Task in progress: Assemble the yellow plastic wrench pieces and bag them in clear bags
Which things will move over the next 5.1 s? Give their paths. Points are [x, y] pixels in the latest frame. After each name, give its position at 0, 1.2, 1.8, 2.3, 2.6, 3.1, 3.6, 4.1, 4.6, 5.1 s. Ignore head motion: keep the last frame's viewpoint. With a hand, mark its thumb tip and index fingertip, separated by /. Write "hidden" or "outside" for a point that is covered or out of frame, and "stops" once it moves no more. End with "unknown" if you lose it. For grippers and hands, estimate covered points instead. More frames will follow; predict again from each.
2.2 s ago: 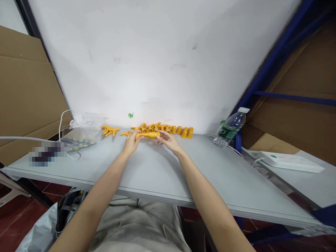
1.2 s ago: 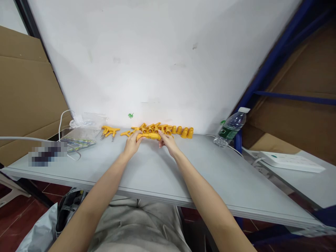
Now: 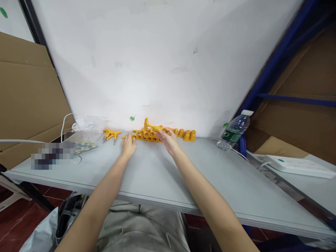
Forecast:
yellow T-handle with metal spiral: [126, 137] [124, 147] [128, 146] [131, 146] [132, 143] [136, 140] [140, 141] [140, 139] stops
yellow plastic sleeve: hidden hidden hidden hidden [186, 135] [156, 139] [152, 141] [155, 140] stops
left hand: [134, 139]/[134, 132] [136, 147]/[139, 144] [128, 150]/[128, 145] [129, 150]/[131, 146] [131, 148]/[135, 142] [133, 144]/[136, 139] [136, 144]/[140, 138] [139, 141]/[142, 137] stops
right hand: [158, 129]/[161, 129] [172, 127]/[177, 119] [180, 139]/[183, 138] [180, 144]/[181, 141] [182, 135]/[184, 133] [158, 143]/[158, 136] [154, 144]/[154, 137] [158, 134]/[161, 146] [158, 135]/[159, 145] [157, 142]/[158, 139]

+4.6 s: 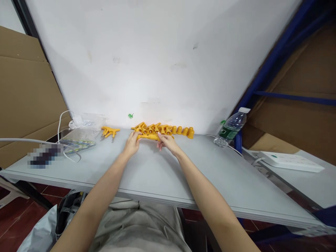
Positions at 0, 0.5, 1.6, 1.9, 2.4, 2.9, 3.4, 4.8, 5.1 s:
yellow T-handle with metal spiral: [140, 137] [140, 136] [139, 136] [140, 137] [140, 137] [148, 116] [143, 124] [145, 126] [145, 126]
yellow plastic sleeve: [153, 137] [154, 136] [152, 136] [152, 136] [153, 136] [158, 123] [147, 128] hidden hidden
yellow plastic sleeve: [191, 133] [191, 133] [191, 133] [191, 133] [191, 133] [191, 133] [191, 133] [190, 136] [188, 139]
left hand: [139, 138]/[142, 134] [139, 138]/[142, 134] [141, 136]/[141, 133] [142, 137]/[142, 134] [143, 138]/[143, 134] [133, 133]/[130, 127] [134, 134]/[134, 130] [136, 130]/[134, 129] [138, 128]/[138, 130]
right hand: [156, 132]/[158, 142] [156, 139]/[157, 136] [155, 136]/[154, 132] [155, 134]/[155, 136] [156, 131]/[155, 136] [152, 122]/[155, 120] [144, 127]/[146, 124] [185, 140]/[187, 137] [185, 141]/[187, 139]

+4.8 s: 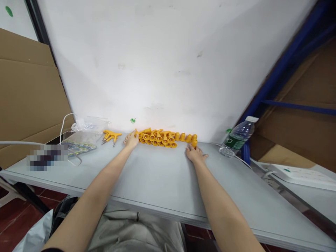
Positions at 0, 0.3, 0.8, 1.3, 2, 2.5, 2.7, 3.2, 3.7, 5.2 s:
yellow T-handle with metal spiral: [116, 136] [116, 136] [116, 135] [118, 131] [130, 137] [135, 138] [137, 138] [140, 140] [142, 143] [142, 143]
yellow plastic sleeve: [194, 143] [192, 148] [192, 141] [187, 135] [149, 146] [148, 146] [151, 143] [155, 143] stops
left hand: [137, 135]/[136, 133] [140, 133]/[140, 135] [118, 138]/[117, 135] [122, 133]/[120, 129] [129, 136]/[129, 132] [134, 136]/[135, 133] [138, 137]/[138, 136] [140, 144]/[140, 133] [142, 146]/[145, 140] [143, 142]/[143, 140]
right hand: [188, 148]/[190, 145] [188, 148]/[190, 147] [188, 144]/[193, 141] [183, 138]/[188, 135] [150, 149]/[150, 143] [150, 149]/[149, 143] [152, 147]/[152, 140] [156, 145]/[156, 140] [161, 138]/[161, 148] [158, 142]/[158, 139]

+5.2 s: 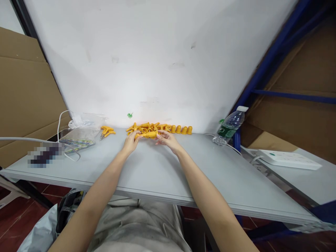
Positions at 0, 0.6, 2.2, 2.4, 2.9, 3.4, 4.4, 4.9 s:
yellow T-handle with metal spiral: [139, 136] [140, 136] hidden [143, 121] stops
yellow plastic sleeve: [152, 134] [152, 135] hidden [148, 126] stops
yellow plastic sleeve: [173, 129] [173, 129] [173, 129] [173, 129] [173, 129] [173, 130] [185, 137] [183, 139]
left hand: [141, 136]/[141, 134] [141, 136]/[142, 134] [138, 133]/[137, 127] [138, 133]/[138, 128] [140, 134]/[140, 130] [142, 136]/[143, 133] [129, 131]/[131, 127] [111, 136]/[113, 135]
right hand: [155, 135]/[155, 132] [156, 131]/[159, 138] unknown

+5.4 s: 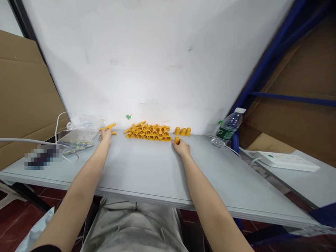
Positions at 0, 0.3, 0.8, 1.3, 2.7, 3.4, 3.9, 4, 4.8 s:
yellow T-handle with metal spiral: [112, 131] [116, 131] [127, 135] [130, 134] [137, 136] [138, 137] stops
yellow plastic sleeve: [177, 141] [176, 139] [161, 132] [149, 140] [150, 136] [149, 137] stops
right hand: [173, 142]/[175, 143] [175, 141]/[176, 137] [161, 136]/[161, 130] [150, 142]/[149, 137] [152, 139]/[152, 133] [154, 135]/[156, 140] [153, 135]/[156, 141] [153, 135]/[156, 140] [155, 132]/[155, 139]

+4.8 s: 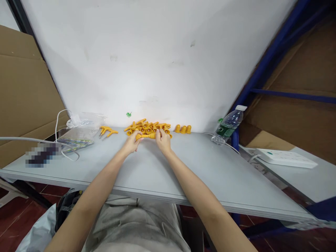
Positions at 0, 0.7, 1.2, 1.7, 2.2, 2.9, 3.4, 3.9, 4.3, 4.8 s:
yellow plastic sleeve: [152, 136] [149, 136] [149, 137] [149, 137] [148, 136] [147, 135] [148, 134] [146, 135] [147, 135] [146, 140]
left hand: [143, 137]/[142, 136] [139, 134]/[140, 137] [139, 134]/[139, 138] [139, 136]/[138, 138] [138, 133]/[137, 138] [137, 132]/[136, 136] [136, 130]/[136, 137] [136, 131]/[136, 137] stops
right hand: [156, 129]/[156, 136] [152, 131]/[152, 137] [153, 130]/[154, 137] [153, 131]/[154, 138] [148, 127]/[151, 137] [147, 126]/[150, 134] [143, 127]/[147, 134] [146, 129]/[151, 137] [146, 129]/[150, 136] [145, 134]/[145, 139]

